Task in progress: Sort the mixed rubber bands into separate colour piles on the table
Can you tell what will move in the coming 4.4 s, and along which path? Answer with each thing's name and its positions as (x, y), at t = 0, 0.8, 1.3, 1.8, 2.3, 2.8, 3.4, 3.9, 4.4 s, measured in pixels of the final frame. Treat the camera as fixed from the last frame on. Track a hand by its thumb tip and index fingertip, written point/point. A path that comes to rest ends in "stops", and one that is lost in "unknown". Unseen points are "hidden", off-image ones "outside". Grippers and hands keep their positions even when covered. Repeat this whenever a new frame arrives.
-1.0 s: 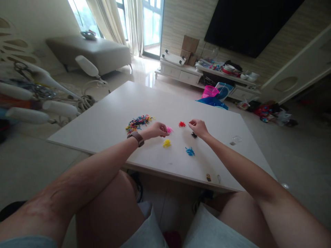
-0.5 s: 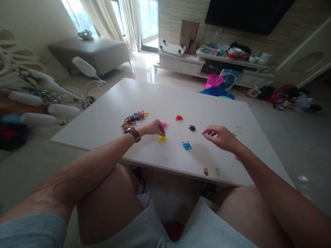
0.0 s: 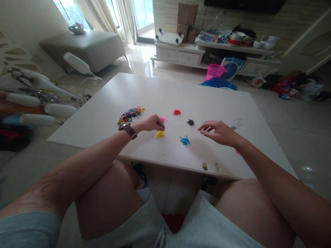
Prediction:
black rubber band: hidden hidden hidden hidden hidden hidden hidden (152, 117) (178, 130)
left hand: (164, 131)/(163, 130) (177, 130)/(179, 125) (142, 108)/(142, 106) (125, 117)/(122, 114) (125, 122)/(121, 119) (125, 116)/(122, 114) (131, 116)/(127, 116) (153, 119)/(151, 119) (178, 133)/(176, 132)
right hand: (200, 132)/(198, 134) (194, 125)/(194, 125) (192, 121)/(192, 121) (199, 124)/(198, 123) (201, 124)/(199, 124) (200, 124)/(199, 125) (199, 125)/(198, 127) (194, 127)/(194, 128) (182, 134)/(178, 129)

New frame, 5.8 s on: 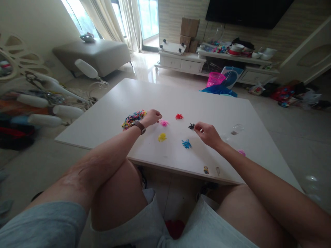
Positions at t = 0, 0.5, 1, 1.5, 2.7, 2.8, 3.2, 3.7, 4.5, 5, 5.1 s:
left hand: (162, 118)/(161, 119) (156, 115)/(155, 116) (143, 111)/(143, 111) (138, 119)/(138, 118) (132, 124)/(132, 121) (133, 123)/(132, 121) (135, 123)/(133, 122) (137, 122)/(135, 121) (136, 123)/(134, 121) (138, 122)/(135, 122) (140, 121)/(138, 122)
right hand: (195, 130)/(194, 131) (200, 128)/(199, 128) (199, 129)/(196, 126) (201, 130)/(198, 129) stops

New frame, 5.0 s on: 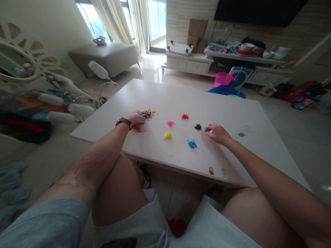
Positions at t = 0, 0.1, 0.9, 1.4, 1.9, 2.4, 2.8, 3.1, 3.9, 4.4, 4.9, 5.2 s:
black rubber band: hidden hidden (186, 129) (187, 131) (198, 127) hidden hidden hidden hidden hidden hidden hidden
left hand: (144, 121)/(142, 121) (147, 120)/(144, 121) (186, 133)/(185, 133) stops
right hand: (207, 132)/(205, 133) (207, 132)/(204, 133) (191, 140)/(184, 130) (192, 138)/(186, 133) (201, 131)/(197, 126) (202, 134)/(198, 126) (199, 133)/(194, 129) (191, 140)/(183, 132) (191, 142)/(182, 136) (191, 142)/(182, 135) (191, 142)/(181, 135) (192, 138)/(185, 135)

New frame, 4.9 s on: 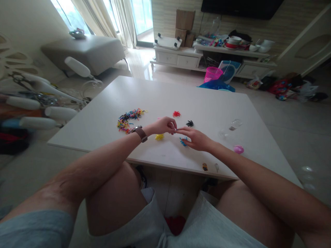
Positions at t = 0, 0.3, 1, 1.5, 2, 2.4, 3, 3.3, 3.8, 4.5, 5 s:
blue rubber band: (175, 130) (177, 130) (184, 140) hidden hidden hidden hidden hidden hidden hidden hidden
red rubber band: hidden (175, 128) (174, 127) (171, 117) (176, 114) hidden hidden hidden hidden hidden hidden
left hand: (178, 134)/(176, 130) (178, 132)/(176, 129) (173, 131)/(173, 129) (170, 122)/(172, 119) (174, 120)/(178, 114) (159, 113)/(162, 108) (133, 120)/(135, 116) (133, 118)/(133, 115) (132, 117)/(131, 115) (136, 123)/(136, 120) (135, 125)/(135, 122)
right hand: (183, 140)/(173, 133) (184, 136)/(177, 133) (187, 141)/(185, 144) (188, 138)/(186, 141) (190, 138)/(187, 140) (197, 136)/(193, 139) stops

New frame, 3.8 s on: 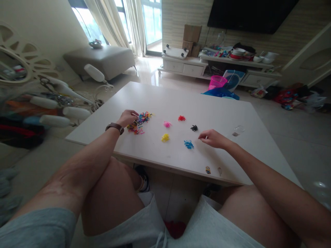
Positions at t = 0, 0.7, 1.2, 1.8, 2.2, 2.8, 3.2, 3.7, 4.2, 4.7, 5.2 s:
blue rubber band: hidden hidden hidden hidden hidden (174, 130) (189, 138) (189, 138) (188, 137) (192, 133) (191, 135)
pink rubber band: hidden hidden hidden hidden hidden (174, 130) (189, 138) (188, 137) (187, 136) (191, 132) (191, 134)
left hand: (140, 119)/(139, 118) (144, 125)/(143, 123) (143, 126)/(143, 124) (140, 129)/(142, 126) (140, 128)/(143, 126) (173, 133)/(174, 128) (190, 142)/(193, 135) (186, 144)/(190, 136) (189, 137)/(187, 134) (193, 132)/(190, 130) (194, 132)/(189, 130)
right hand: (201, 139)/(198, 141) (201, 140)/(198, 141) (201, 140)/(198, 142) (201, 141)/(198, 142) (201, 141)/(198, 142) (192, 138)/(190, 138) (189, 140)/(189, 140) (192, 139)/(191, 141) (188, 140)/(188, 139) (191, 132)/(193, 134) (189, 134)/(191, 135)

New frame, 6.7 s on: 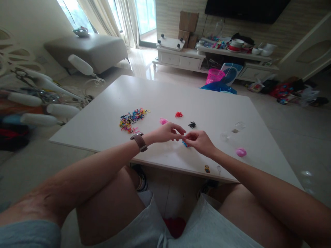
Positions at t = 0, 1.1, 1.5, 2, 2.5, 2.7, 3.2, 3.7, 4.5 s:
pink rubber band: (184, 136) (160, 119) (163, 121) hidden hidden hidden hidden hidden hidden
left hand: (185, 138)/(185, 136) (161, 118)/(160, 117) (162, 117)/(161, 116) (138, 114)/(137, 113) (135, 119)/(136, 117) (135, 118)/(135, 116) (137, 119)/(137, 117) stops
right hand: (182, 140)/(183, 142) (190, 137)/(189, 134) (191, 137)/(189, 135) (192, 136)/(190, 136) (191, 137)/(189, 138) (191, 138)/(189, 139) (190, 139)/(188, 141) stops

